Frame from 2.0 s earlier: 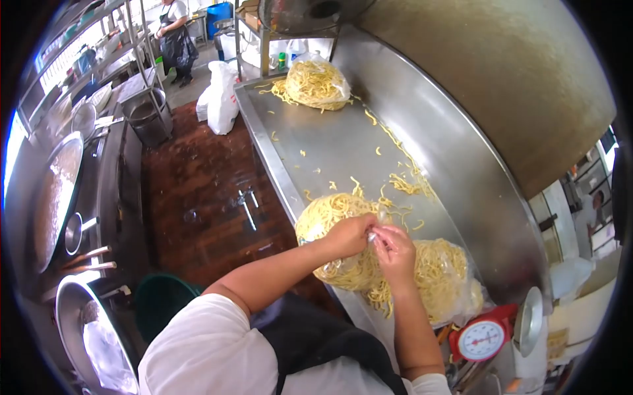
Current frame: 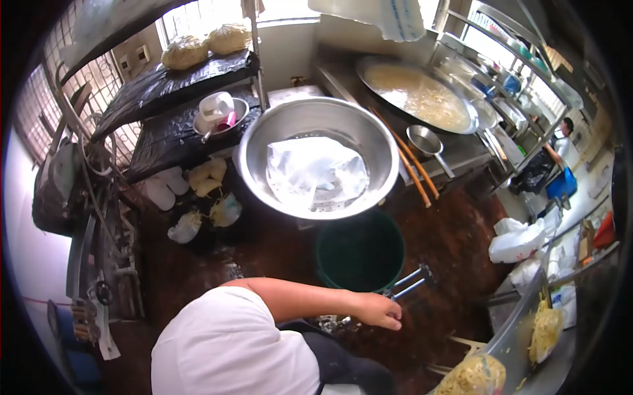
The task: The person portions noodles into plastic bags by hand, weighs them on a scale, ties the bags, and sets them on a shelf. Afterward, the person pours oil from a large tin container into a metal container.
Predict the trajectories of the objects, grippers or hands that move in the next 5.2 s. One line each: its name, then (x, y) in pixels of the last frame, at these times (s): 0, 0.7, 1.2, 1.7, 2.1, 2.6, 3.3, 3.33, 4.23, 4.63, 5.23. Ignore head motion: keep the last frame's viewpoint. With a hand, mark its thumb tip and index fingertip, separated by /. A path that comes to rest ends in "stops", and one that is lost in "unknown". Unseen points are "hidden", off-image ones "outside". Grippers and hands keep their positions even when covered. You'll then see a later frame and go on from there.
tied plastic bag of noodles: hidden (203, 103) (217, 52) (224, 51) hidden hidden hidden hidden hidden hidden hidden
clear plastic bag of noodles: (545, 333) (545, 333) (545, 333) (545, 333) (545, 333) (545, 333) (544, 338) (543, 338) (544, 343) (559, 352) hidden

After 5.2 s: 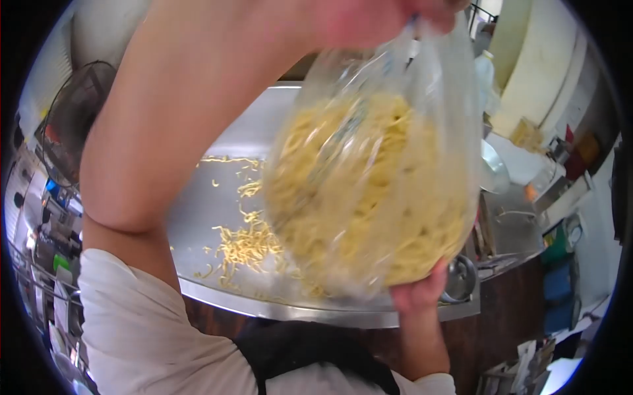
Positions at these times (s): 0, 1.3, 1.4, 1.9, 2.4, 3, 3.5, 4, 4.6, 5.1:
clear plastic bag of noodles: (371, 188) (480, 150) (478, 144) stops
bunch of loose yellow noodles: (247, 245) (247, 245) (247, 245) (247, 245) (220, 246) (224, 249) (205, 239) (190, 229) (214, 243) (211, 243)
small clump of yellow noodles: hidden hidden hidden (129, 212) (129, 212) (135, 213) (182, 234) hidden hidden hidden
left hand: outside (476, 123)/(465, 100) (440, 129)/(429, 108) (152, 251)/(153, 244) (130, 248)/(129, 244) (126, 212)/(128, 200) (175, 223)/(178, 222) (180, 231)/(192, 234) (133, 197)/(131, 193) (161, 249)/(159, 237)
right hand: (445, 262)/(420, 225) (500, 240)/(491, 231) (469, 241)/(464, 232) (299, 264)/(287, 239) (226, 239)/(225, 234) (237, 258)/(237, 252) (219, 239)/(220, 232) (208, 236)/(208, 228) (240, 253)/(243, 245) (240, 226)/(246, 215)

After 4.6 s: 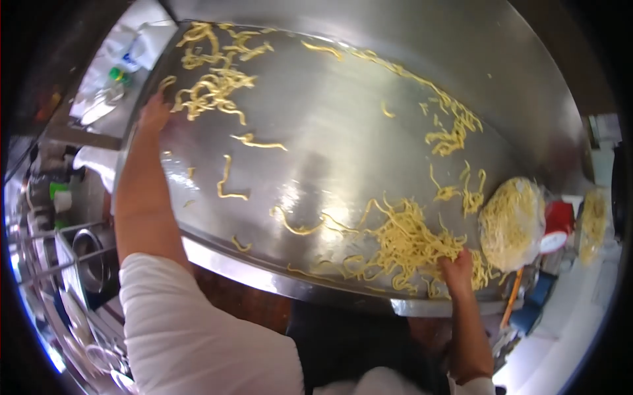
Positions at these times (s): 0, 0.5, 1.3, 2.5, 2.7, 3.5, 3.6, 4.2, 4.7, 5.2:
bunch of loose yellow noodles: (410, 242) (412, 247) (430, 255) (467, 282) (502, 283) (468, 282) (485, 287) (456, 271) (525, 304) (497, 286)
left hand: (167, 103)/(159, 94) (279, 238)/(271, 212) (375, 280)/(372, 261) (418, 284)/(414, 272) (427, 282)/(421, 269) (417, 293)/(415, 280) (414, 292)/(411, 278) (415, 297)/(409, 284) (469, 305)/(486, 263) (447, 283)/(447, 261)
right hand: (442, 258)/(442, 244) (496, 261)/(503, 245) (418, 273)/(421, 259) (468, 273)/(465, 265) (496, 283)/(494, 274) (467, 260)/(468, 250) (489, 267)/(488, 259) (458, 283)/(461, 263) (526, 295)/(529, 284) (511, 280)/(513, 265)

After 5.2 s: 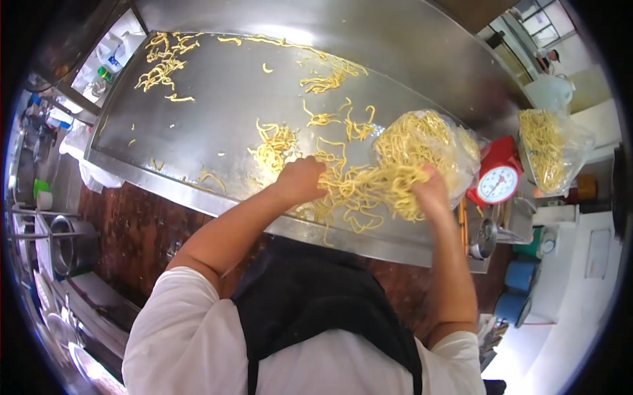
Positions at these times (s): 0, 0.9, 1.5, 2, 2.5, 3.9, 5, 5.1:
clear plastic bag of noodles: (550, 150) (550, 150) (558, 168) (562, 175) hidden (544, 150) stops
open plastic bag of noodles: (425, 153) (425, 153) (425, 153) (425, 153) (425, 153) (443, 166) (501, 195) (501, 195)
bunch of loose yellow noodles: (386, 188) (346, 179) (566, 169) hidden hidden hidden hidden hidden
left hand: (326, 196)/(322, 172) (300, 177)/(296, 159) (476, 123)/(466, 101) (586, 167)/(580, 150) unknown
right hand: (412, 186)/(410, 170) (360, 178)/(363, 167) (580, 161)/(574, 144) unknown

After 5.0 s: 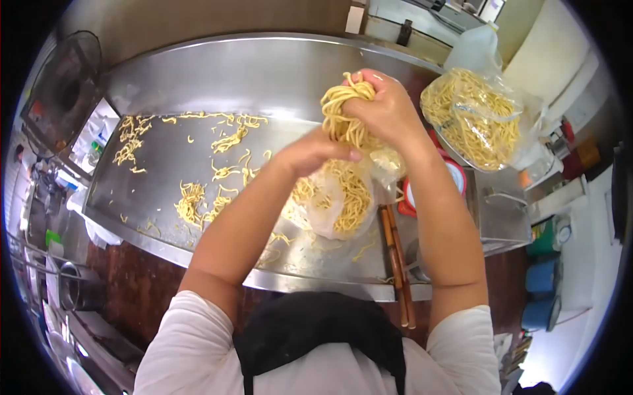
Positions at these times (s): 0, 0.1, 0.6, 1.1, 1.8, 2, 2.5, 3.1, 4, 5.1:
open plastic bag of noodles: (334, 195) (334, 195) (320, 182) (316, 185) (328, 194) stops
handful of long yellow noodles: (346, 111) (353, 126) (325, 185) (314, 194) (343, 124) (349, 103) (346, 39) (330, 134) (294, 149) (361, 168)
left hand: (353, 154)/(361, 126) (361, 187)/(371, 173) (299, 201)/(295, 177) (292, 205)/(291, 185) (346, 153)/(341, 142) (326, 115)/(333, 113) outside (327, 122)/(340, 122) (303, 121)/(305, 126) (356, 131)/(351, 109)
right hand: (346, 110)/(347, 98) (353, 114)/(354, 104) (338, 207)/(333, 198) (311, 179)/(308, 173) (351, 116)/(345, 108) (361, 106)/(357, 97) (309, 162)/(313, 160) (331, 78)/(329, 94) (318, 147)/(310, 146) (348, 138)/(341, 119)

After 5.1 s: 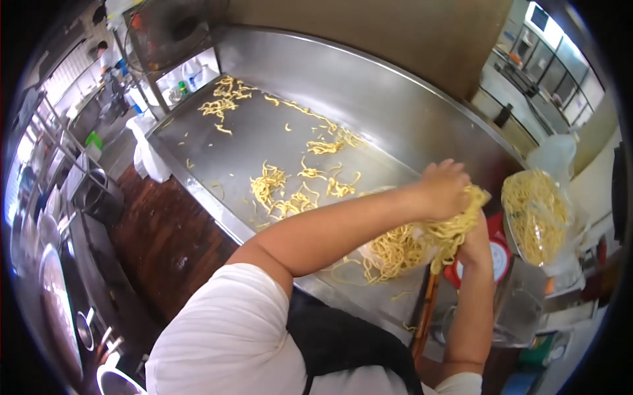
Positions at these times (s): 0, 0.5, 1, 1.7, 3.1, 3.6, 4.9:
handful of long yellow noodles: (455, 225) (598, 156) hidden (548, 214) hidden hidden hidden
few yellow noodle strands: hidden hidden hidden hidden hidden (409, 224) (453, 219)
left hand: (462, 195)/(463, 175) (508, 143)/(505, 152) (559, 231)/(566, 214) (578, 155)/(578, 150) (370, 259)/(371, 252) (410, 234)/(412, 225) (449, 203)/(454, 188)

